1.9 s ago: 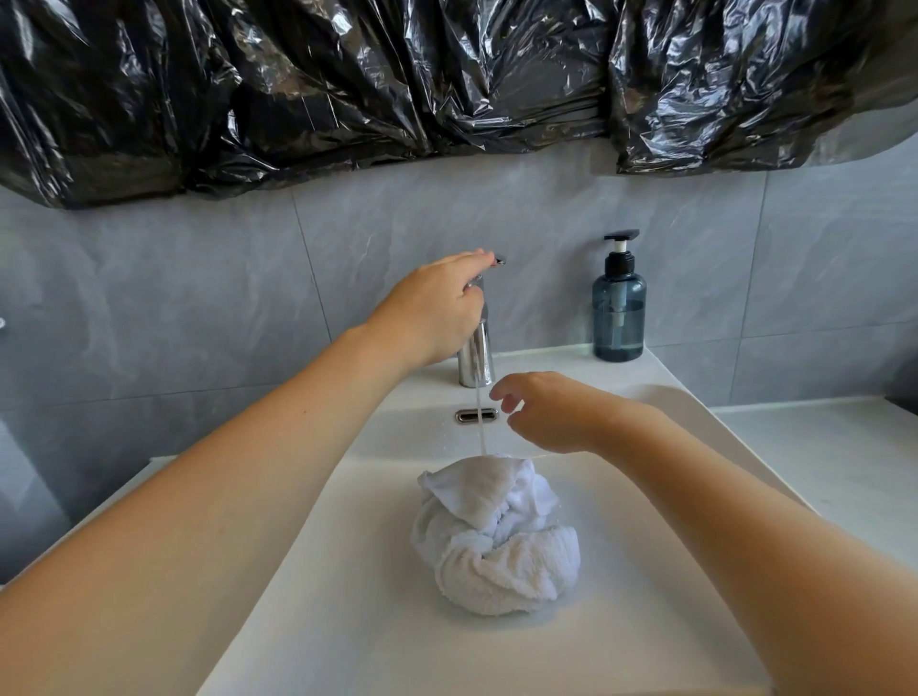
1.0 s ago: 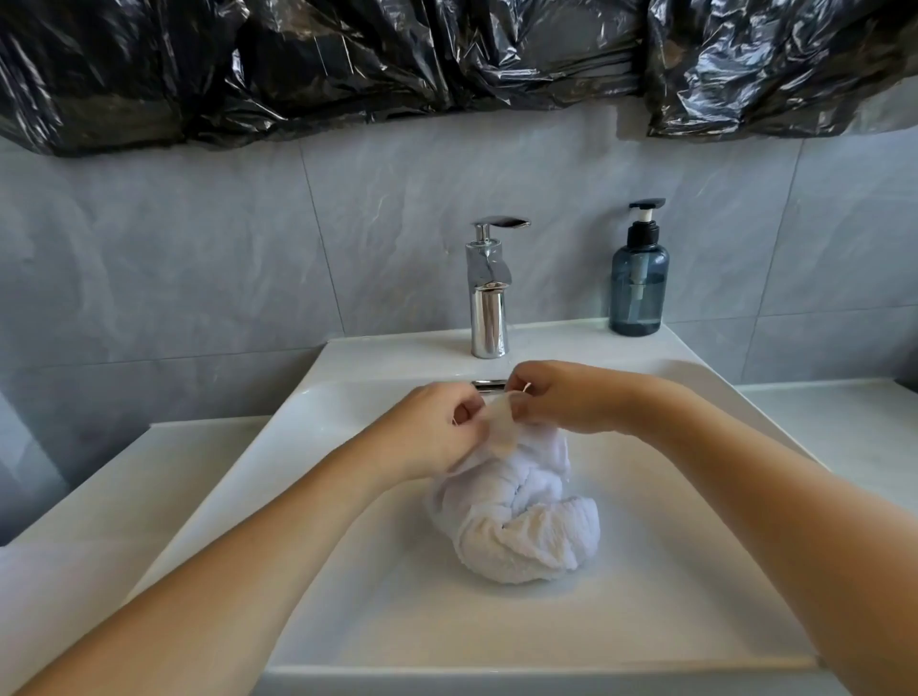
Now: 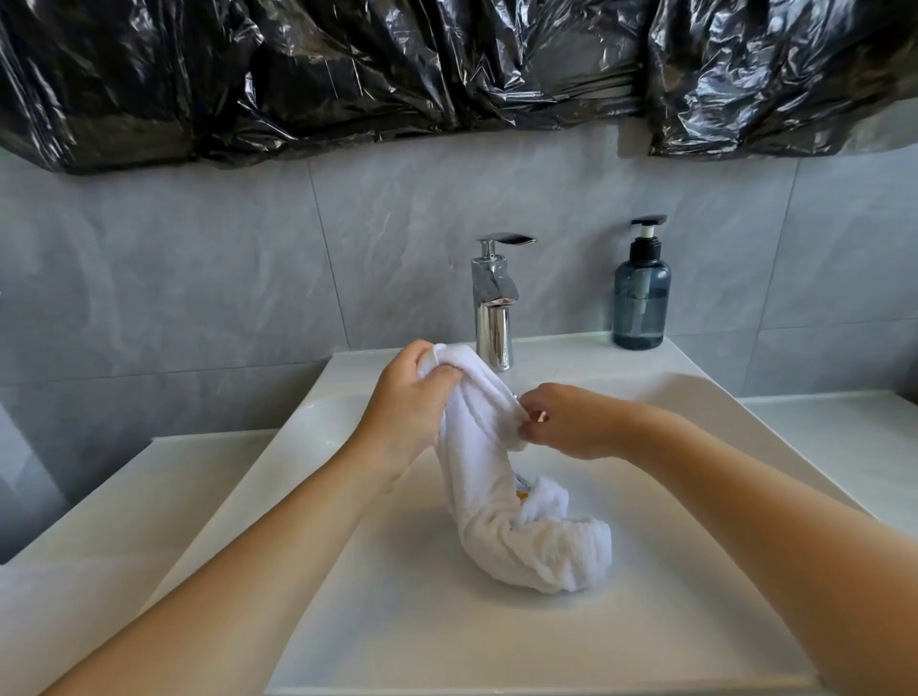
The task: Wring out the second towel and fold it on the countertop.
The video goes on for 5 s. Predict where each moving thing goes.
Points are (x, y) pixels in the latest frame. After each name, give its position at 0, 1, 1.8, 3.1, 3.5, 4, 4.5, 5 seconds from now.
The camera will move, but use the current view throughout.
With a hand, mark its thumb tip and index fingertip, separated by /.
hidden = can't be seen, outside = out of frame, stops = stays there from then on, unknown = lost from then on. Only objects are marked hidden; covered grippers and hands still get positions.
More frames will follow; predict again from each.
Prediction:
white towel with orange logo: (492, 495) (488, 486) (489, 478) (434, 450) (466, 506) (437, 453) (386, 319) (472, 586)
left hand: (462, 365)/(450, 377) (465, 370)/(458, 371) (456, 382)/(430, 377) (367, 329)/(362, 317) (481, 467)/(464, 455) (429, 337)/(429, 343) (325, 184)/(338, 190) (309, 423)/(286, 424)
right hand: (524, 428)/(528, 439) (501, 382)/(505, 379) (515, 345)/(504, 356) (536, 349)/(532, 373) (509, 355)/(499, 352) (543, 450)/(544, 450) (557, 185)/(546, 230) (560, 316)/(538, 314)

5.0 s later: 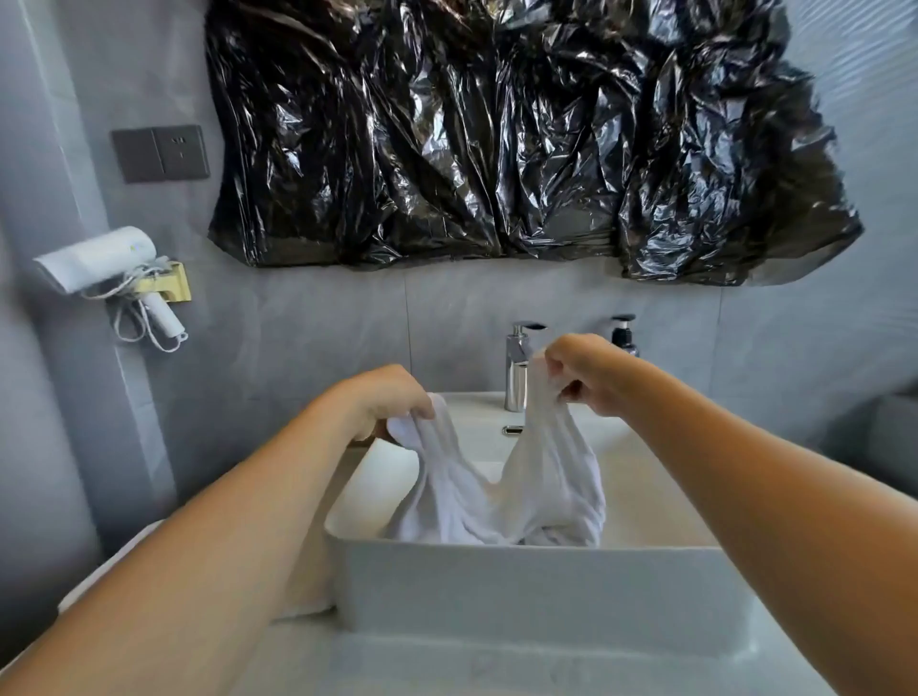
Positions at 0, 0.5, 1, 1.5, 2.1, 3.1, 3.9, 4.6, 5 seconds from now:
white towel with orange logo: (509, 502) (453, 485) (436, 394) (445, 413) (439, 415) (437, 411) (420, 421) (488, 436) (490, 434)
left hand: (428, 417)/(419, 415) (406, 378)/(421, 385) (396, 354)/(384, 339) (385, 363)/(389, 363) (370, 376)/(373, 376) (395, 386)/(382, 381) (389, 371)/(382, 375) (450, 429)/(447, 427) (430, 401)/(428, 384)
right hand: (557, 370)/(547, 368) (486, 451)/(492, 458) (421, 343)/(447, 349) (436, 362)/(445, 374) (444, 357)/(450, 353) (440, 394)/(447, 386) (429, 441)/(435, 441) (491, 415)/(492, 414) (490, 459)/(495, 453)

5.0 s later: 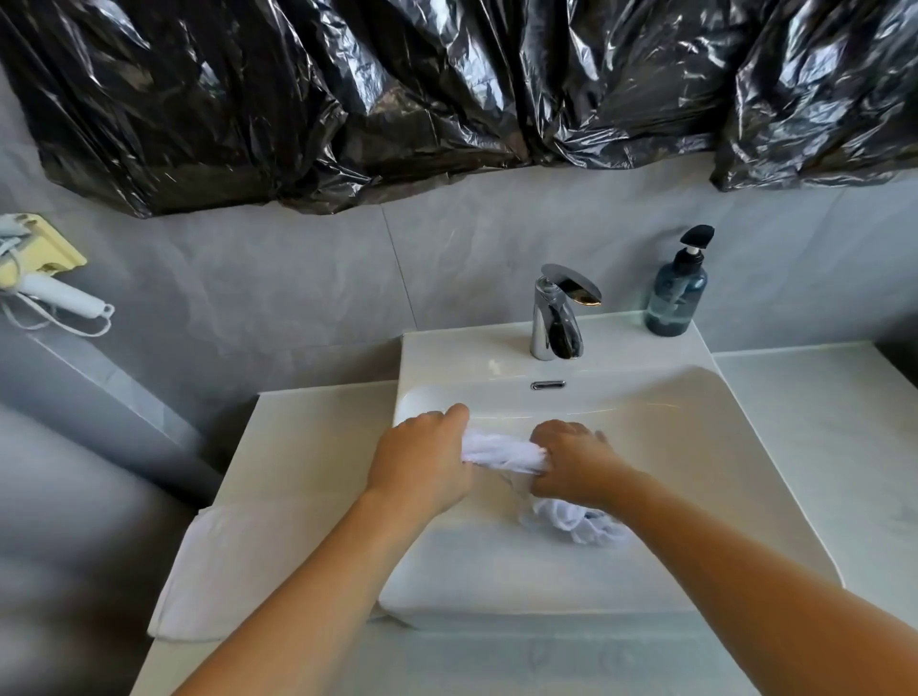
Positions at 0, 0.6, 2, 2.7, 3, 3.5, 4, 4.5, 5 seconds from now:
white towel with orange logo: (534, 466) (555, 512) (488, 474) (565, 523) (562, 538) (558, 529) (471, 496) (470, 519) (543, 543)
left hand: (460, 446)/(455, 432) (489, 523)/(483, 521) (479, 502)/(474, 493) (457, 455)/(461, 431) (454, 494)/(478, 456) (427, 482)/(447, 476) (465, 516)/(455, 511) (469, 546)/(457, 555) (467, 536)/(457, 531)
right hand: (533, 478)/(534, 457) (575, 531)/(574, 509) (493, 478)/(491, 465) (483, 516)/(487, 492) (497, 558)/(473, 512) (473, 534)/(487, 516) (481, 506)/(486, 505) (467, 512)/(477, 508) (480, 544)/(500, 537)

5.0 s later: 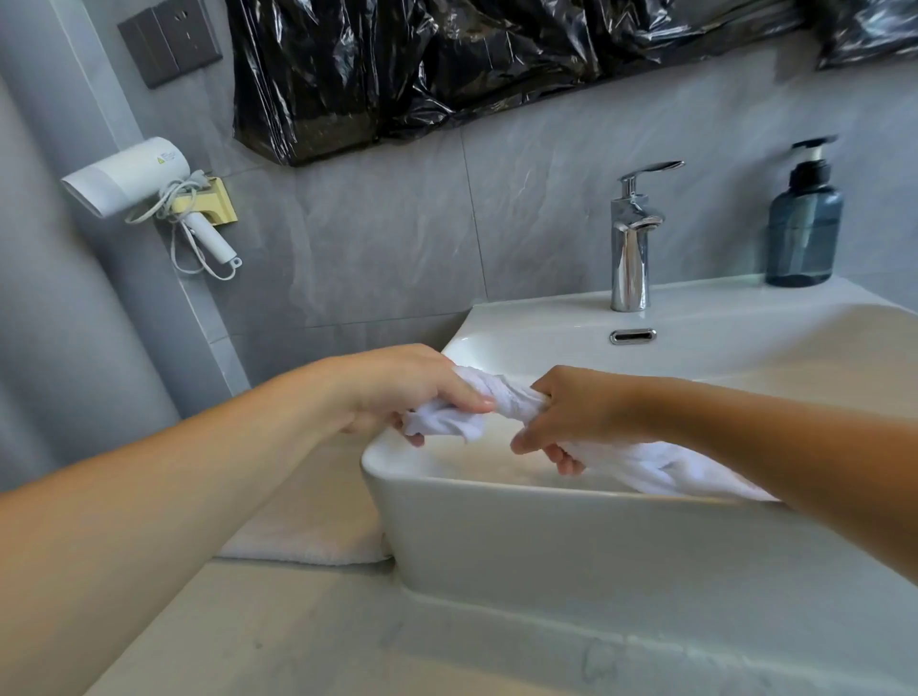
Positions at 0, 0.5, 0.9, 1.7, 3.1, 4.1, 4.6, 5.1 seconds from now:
white towel with orange logo: (610, 456) (489, 444) (492, 434) (510, 433) (518, 402) (542, 407) (559, 400) (603, 403)
left hand: (496, 411)/(486, 419) (461, 442)/(452, 456) (474, 440)/(444, 435) (498, 424)/(459, 454) (480, 443)/(473, 426) (525, 464)/(495, 426) (545, 428)/(513, 465) (525, 395)/(536, 384)
right hand: (515, 450)/(546, 448) (498, 483)/(512, 481) (501, 421)/(509, 427) (526, 425)/(543, 441) (541, 418)/(533, 380) (556, 389)/(544, 379) (590, 438)/(611, 428) (629, 432)/(640, 434)

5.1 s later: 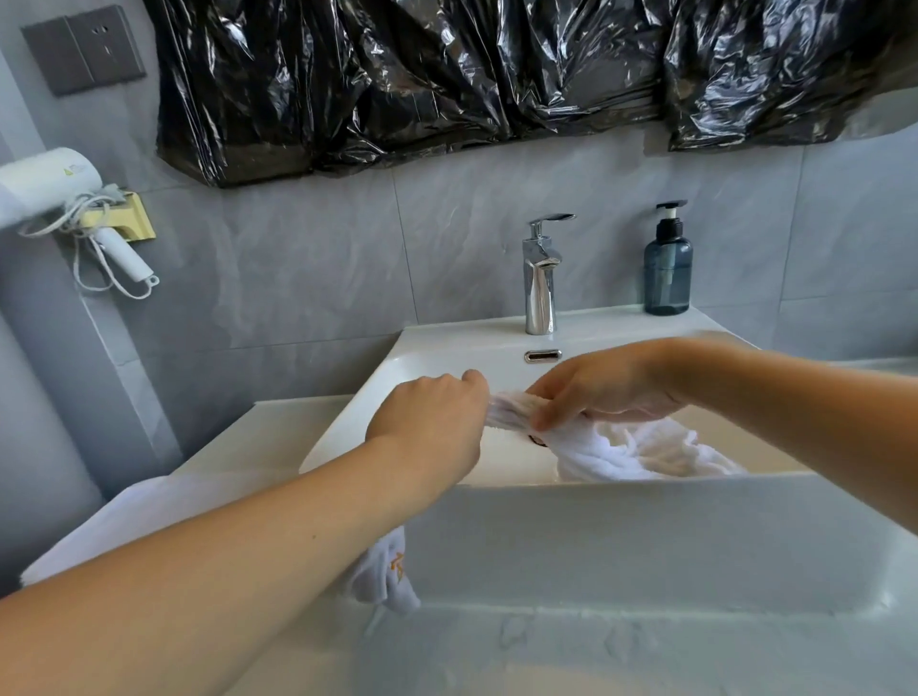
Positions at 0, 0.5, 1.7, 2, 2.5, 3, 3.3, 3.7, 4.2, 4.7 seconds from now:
white towel with orange logo: (514, 412) (511, 413) (511, 399) (509, 394) (541, 411) (528, 410) (475, 456) (494, 372) (546, 402) (543, 385)
left hand: (450, 408)/(459, 398) (456, 401)/(469, 403) (492, 434)/(473, 422) (502, 414)/(486, 396) (476, 398)/(505, 374) (508, 395)/(486, 406) (537, 459)/(530, 446) (508, 404)/(489, 410) (504, 404)/(510, 382) (503, 382)/(511, 375)
right hand: (533, 435)/(542, 437) (514, 456)/(515, 444) (530, 428)/(541, 415) (524, 437)/(528, 432) (580, 424)/(540, 439) (545, 429)/(553, 427) (539, 402)/(538, 396) (555, 420)/(571, 406) (590, 434)/(609, 425) (572, 427)/(568, 413)

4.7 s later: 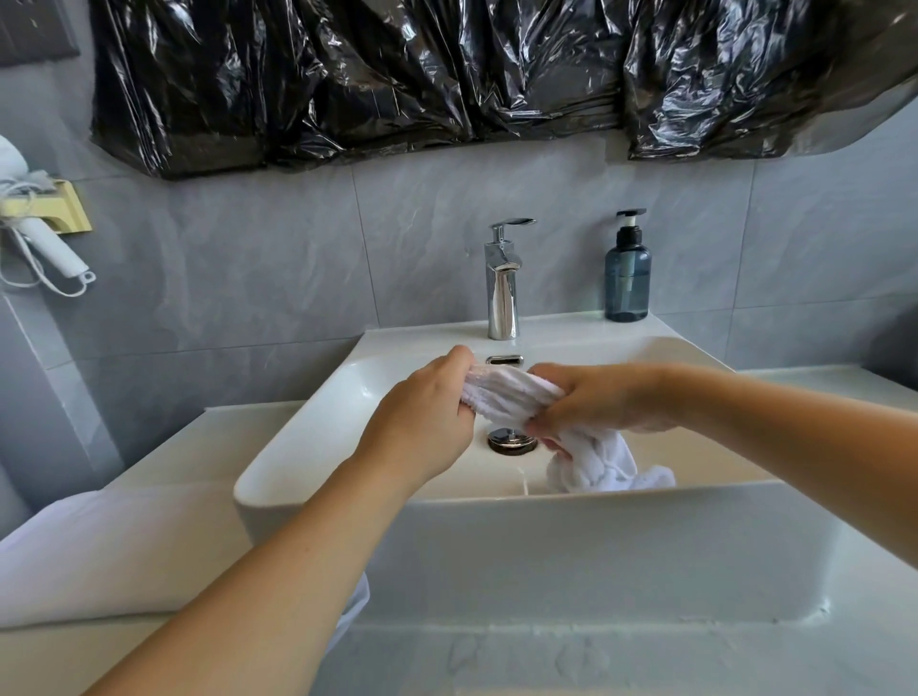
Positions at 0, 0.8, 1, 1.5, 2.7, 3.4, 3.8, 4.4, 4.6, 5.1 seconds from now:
white towel with orange logo: (499, 393) (501, 397) (504, 403) (507, 399) (463, 466) (532, 404) (551, 397) (516, 451) (550, 391) (594, 394)
left hand: (458, 390)/(466, 383) (468, 400)/(482, 383) (473, 400)/(486, 385) (467, 400)/(485, 378) (530, 475)/(515, 457) (502, 413)/(506, 387) (500, 392)/(511, 381) (569, 457)/(573, 444) (544, 418)/(531, 410) (551, 400)/(562, 379)
right hand: (527, 437)/(524, 422) (535, 437)/(525, 433) (553, 401)/(526, 433) (541, 460)/(525, 464) (533, 418)/(537, 403) (556, 436)/(556, 432) (565, 435)/(552, 416) (560, 399)/(564, 380) (568, 438)/(586, 410) (581, 420)/(592, 397)

